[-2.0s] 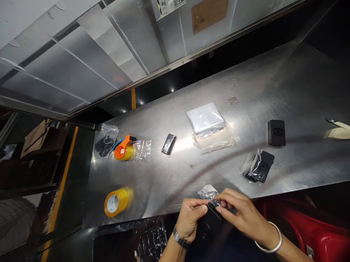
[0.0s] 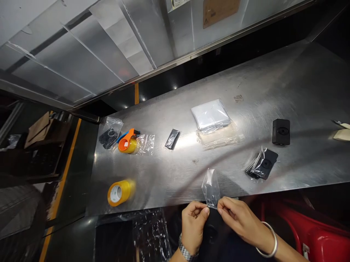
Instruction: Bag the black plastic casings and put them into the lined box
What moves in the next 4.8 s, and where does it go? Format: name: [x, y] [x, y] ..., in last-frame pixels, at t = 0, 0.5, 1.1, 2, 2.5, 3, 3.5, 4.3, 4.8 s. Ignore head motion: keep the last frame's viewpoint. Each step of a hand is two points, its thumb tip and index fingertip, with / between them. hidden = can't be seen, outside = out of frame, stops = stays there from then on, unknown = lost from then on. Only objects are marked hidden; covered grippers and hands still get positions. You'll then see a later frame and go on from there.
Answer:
clear plastic bag: [211, 188] [215, 189] [212, 190] [214, 199] [212, 201] [214, 200] [214, 200] [213, 202] [205, 215]
left hand: [208, 207]/[208, 208] [210, 209]/[209, 210] [205, 199]/[205, 201] [202, 203]/[206, 209] [199, 213]/[201, 222] [204, 215]/[205, 222] [205, 215]/[207, 217] [203, 213]/[208, 215] [205, 231]/[212, 235]
right hand: [218, 207]/[223, 216] [221, 211]/[227, 220] [222, 208]/[221, 211] [221, 222]/[218, 226] [220, 229]/[218, 234] [219, 223]/[216, 229] [222, 221]/[224, 229] [219, 225]/[219, 230] [208, 237]/[207, 237]

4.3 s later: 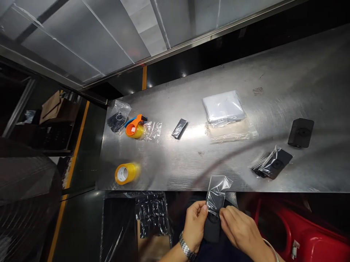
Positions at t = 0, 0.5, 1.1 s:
black plastic casing: [214, 216] [208, 214] [203, 218]
clear plastic bag: [218, 194] [208, 205] [203, 216]
left hand: [207, 203]/[211, 205] [208, 220]/[213, 223] [208, 213]/[207, 201]
right hand: [222, 216]/[220, 220] [209, 225]/[208, 224] [207, 202]/[204, 198]

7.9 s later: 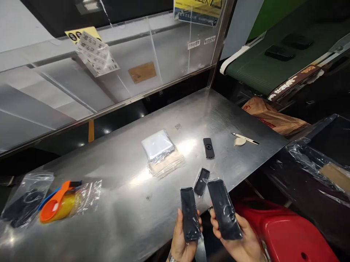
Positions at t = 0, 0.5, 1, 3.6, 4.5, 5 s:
black plastic casing: [224, 209] [241, 206] [224, 195] outside outside outside
clear plastic bag: [224, 209] [241, 206] [224, 195] outside outside outside
bagged black casing: hidden [208, 212] [174, 195] hidden hidden hidden
right hand: [233, 211]/[218, 207] [251, 207]/[231, 202] [231, 195]/[220, 195] outside outside outside

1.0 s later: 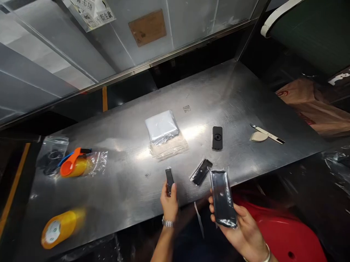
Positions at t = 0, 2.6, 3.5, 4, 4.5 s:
black plastic casing: [223, 198] outside outside outside hidden
clear plastic bag: [223, 198] outside outside outside hidden
right hand: [231, 201]/[218, 197] outside outside outside outside

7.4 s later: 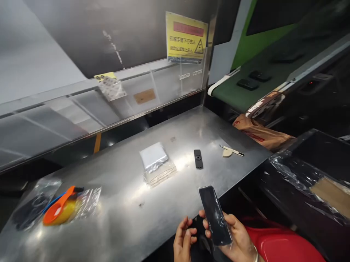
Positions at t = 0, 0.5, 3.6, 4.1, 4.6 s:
bagged black casing: [215, 215] [245, 180] hidden hidden hidden
black plastic casing: [247, 84] [247, 84] [251, 79] [225, 123] [169, 183]
left hand: [188, 228]/[187, 219] [242, 189]/[229, 173] unknown
right hand: [223, 213]/[207, 212] [254, 186]/[240, 174] [250, 81]/[252, 79] [233, 119]/[224, 127] [180, 169]/[179, 170]

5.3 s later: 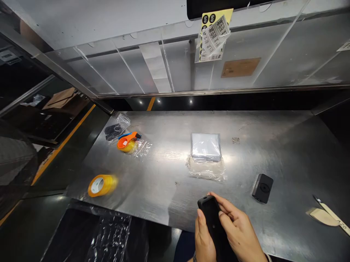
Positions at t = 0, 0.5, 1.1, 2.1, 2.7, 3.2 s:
black plastic casing: [215, 228] [225, 230] [233, 233] [244, 247] [243, 257] [241, 254]
left hand: [201, 210]/[208, 206] [205, 203]/[222, 207] [212, 198]/[235, 206] [229, 208]/[257, 226] [234, 212]/[250, 217] [239, 213]/[256, 217]
right hand: [215, 206]/[208, 193] [229, 216]/[221, 195] [255, 229]/[241, 208] [246, 231]/[232, 211] [244, 245]/[229, 221] outside/[227, 233]

